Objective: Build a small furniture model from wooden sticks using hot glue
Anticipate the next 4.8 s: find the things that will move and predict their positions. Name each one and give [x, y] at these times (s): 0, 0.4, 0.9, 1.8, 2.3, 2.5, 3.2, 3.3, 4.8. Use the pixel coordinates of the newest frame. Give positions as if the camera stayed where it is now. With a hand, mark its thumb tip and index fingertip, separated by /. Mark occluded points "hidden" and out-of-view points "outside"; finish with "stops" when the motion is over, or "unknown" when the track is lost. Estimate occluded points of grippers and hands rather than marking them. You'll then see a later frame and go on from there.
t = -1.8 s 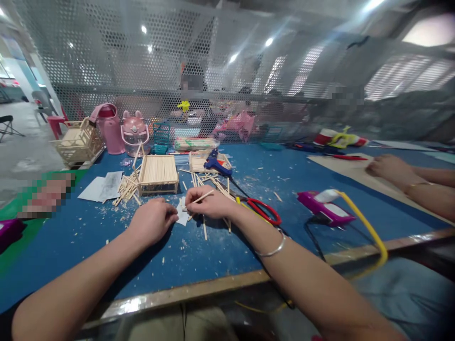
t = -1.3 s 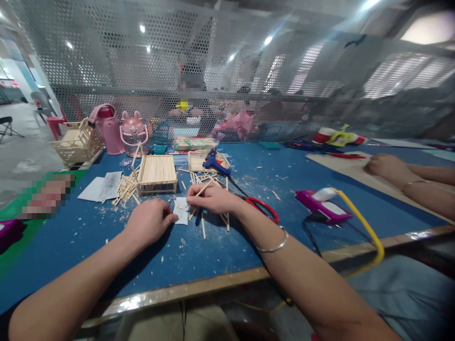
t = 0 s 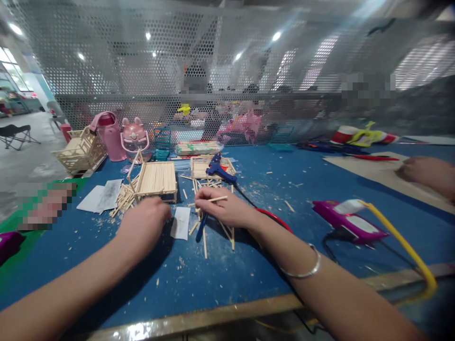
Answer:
thin wooden stick: [210, 201] [206, 211] [199, 216] [198, 216] [201, 193] [197, 196] [186, 199] [188, 199] [206, 191]
small white sandpaper piece: [181, 223] [181, 225] [180, 227] [179, 229] [179, 227] [179, 227] [179, 232] [179, 230] [177, 227]
left hand: [167, 213]/[168, 217] [184, 250]/[183, 249] [181, 240]/[179, 242] [181, 242]/[176, 245] [177, 226]/[179, 211] [177, 229]/[177, 197] [177, 230]/[179, 198] [174, 229]/[179, 199] [161, 189]/[160, 192]
right hand: [196, 202]/[197, 209] [194, 217]/[197, 222] [186, 230]/[190, 233] [184, 224]/[189, 229] [189, 202]/[194, 202] [184, 206]/[186, 211] [181, 211]/[184, 219] [183, 205]/[185, 212] [191, 197]/[196, 198]

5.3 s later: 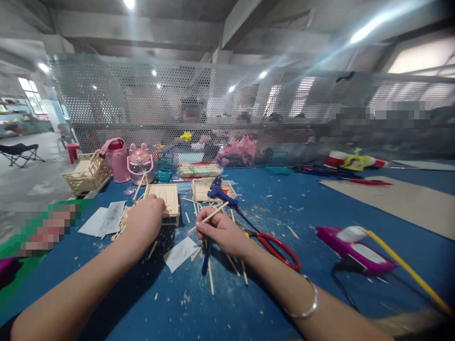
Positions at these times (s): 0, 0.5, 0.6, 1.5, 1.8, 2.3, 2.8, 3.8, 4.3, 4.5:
thin wooden stick: [208, 217] [200, 220] [197, 226] [190, 216] [186, 219] [198, 216] [207, 227] [210, 232] [197, 223] [208, 211]
small white sandpaper piece: [180, 254] [189, 245] [188, 249] [189, 250] [189, 254] [189, 250] [190, 250] [193, 251] [185, 253] [190, 249]
left hand: [161, 206]/[160, 213] [185, 253]/[180, 258] [185, 252]/[180, 258] [184, 256]/[179, 258] [183, 255]/[176, 260] [185, 254]/[182, 248] [185, 248]/[185, 244] [190, 253]/[186, 259] [184, 240]/[187, 242] [182, 249]/[183, 241]
right hand: [194, 223]/[199, 224] [194, 232]/[192, 240] [193, 234]/[191, 243] [186, 232]/[191, 239] [186, 234]/[190, 241] [186, 222]/[189, 227] [196, 232]/[193, 232] [200, 242]/[195, 243] [186, 231]/[186, 233] [195, 220]/[196, 228]

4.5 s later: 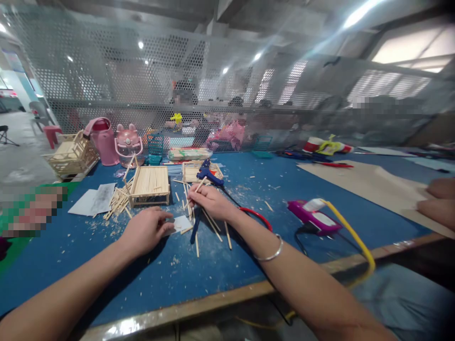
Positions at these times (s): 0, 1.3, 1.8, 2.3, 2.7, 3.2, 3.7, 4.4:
thin wooden stick: [197, 189] [173, 178] [150, 185] [149, 189] [149, 188] [150, 186] stops
small white sandpaper piece: [181, 224] [171, 225] stops
left hand: [173, 224]/[174, 218] [134, 178]/[136, 172] [136, 196]/[138, 187] unknown
right hand: [185, 197]/[186, 205] [183, 175]/[182, 179] [170, 183]/[169, 185] [164, 187]/[162, 189] [167, 185]/[167, 188] [166, 185]/[167, 188] [170, 193]/[170, 183] [170, 185]/[167, 186]

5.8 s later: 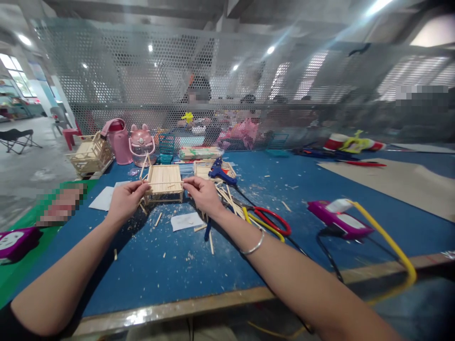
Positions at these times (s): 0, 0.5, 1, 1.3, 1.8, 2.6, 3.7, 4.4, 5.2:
thin wooden stick: [166, 183] [166, 184] [166, 185] [182, 177] [182, 206] [190, 217] hidden [201, 204] [190, 197]
small white sandpaper piece: [187, 221] [187, 221] [187, 221] [187, 221] [187, 221] [181, 223] [179, 228] [191, 220] [192, 223]
left hand: [149, 185]/[150, 186] [150, 188]/[150, 185] [151, 185]/[150, 185] [140, 180]/[126, 168] [182, 210]/[186, 218] [178, 220]/[180, 218] [176, 224]/[178, 222] [183, 221]/[183, 220] [182, 224]/[182, 223]
right hand: [185, 184]/[180, 183] [185, 183]/[180, 183] [184, 185]/[181, 183] [189, 177]/[186, 178] [184, 183]/[180, 196] [198, 170]/[199, 200] [179, 178]/[182, 205] [215, 162]/[211, 190] [193, 210]/[197, 213]

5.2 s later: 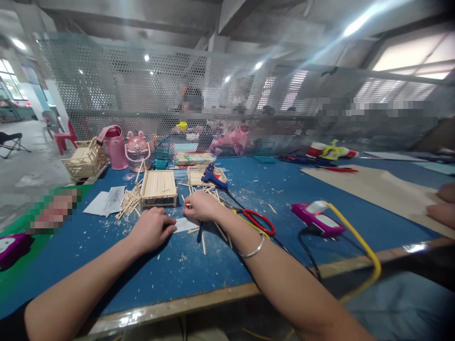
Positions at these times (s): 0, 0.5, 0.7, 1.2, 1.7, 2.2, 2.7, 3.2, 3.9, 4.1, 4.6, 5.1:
thin wooden stick: [183, 200] hidden hidden hidden hidden hidden [189, 187] [189, 188] [188, 189] [188, 189] [188, 189] [196, 203]
left hand: [176, 225]/[176, 225] [175, 226]/[177, 224] [175, 226]/[176, 222] [175, 226]/[175, 223] [174, 221]/[174, 224] [183, 223]/[180, 229] [182, 223]/[178, 232] [182, 224]/[180, 231] [182, 224]/[178, 231] [182, 224]/[179, 231] [183, 223]/[178, 232] [190, 223]/[188, 225]
right hand: [186, 212]/[190, 215] [180, 186]/[189, 202] [178, 185]/[185, 206] [183, 184]/[186, 206] [191, 176]/[196, 193] [188, 178]/[190, 198] [191, 179]/[189, 202] [187, 182]/[185, 206] [188, 181]/[186, 204] [188, 182]/[185, 204] [187, 180]/[186, 202] [198, 176]/[202, 191]

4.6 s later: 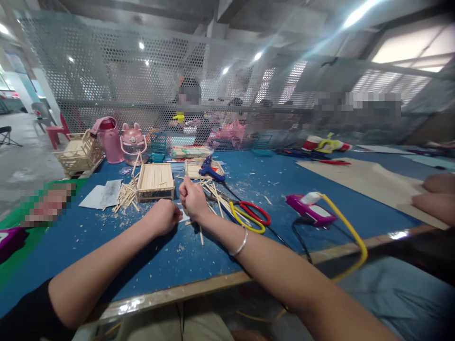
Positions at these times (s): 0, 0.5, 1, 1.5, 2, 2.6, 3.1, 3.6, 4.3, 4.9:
thin wooden stick: [186, 182] [194, 196] [194, 192] [186, 183] [185, 183] [185, 181] [185, 184] [186, 183] [192, 199] [188, 188]
left hand: [181, 215]/[177, 224] [189, 215]/[186, 217] [187, 207]/[185, 219] [184, 217]/[181, 220] [179, 215]/[178, 220] [180, 215]/[180, 218] [178, 215]/[178, 219] [179, 215]/[178, 220] [190, 215]/[188, 221] [186, 201]/[182, 211]
right hand: [184, 173]/[184, 195] [196, 168]/[200, 183] [191, 165]/[199, 186] [187, 169]/[189, 193] [186, 171]/[187, 194] [185, 172]/[186, 194] [184, 173]/[185, 194] [182, 174]/[184, 195] [194, 170]/[200, 188] [189, 170]/[188, 177]

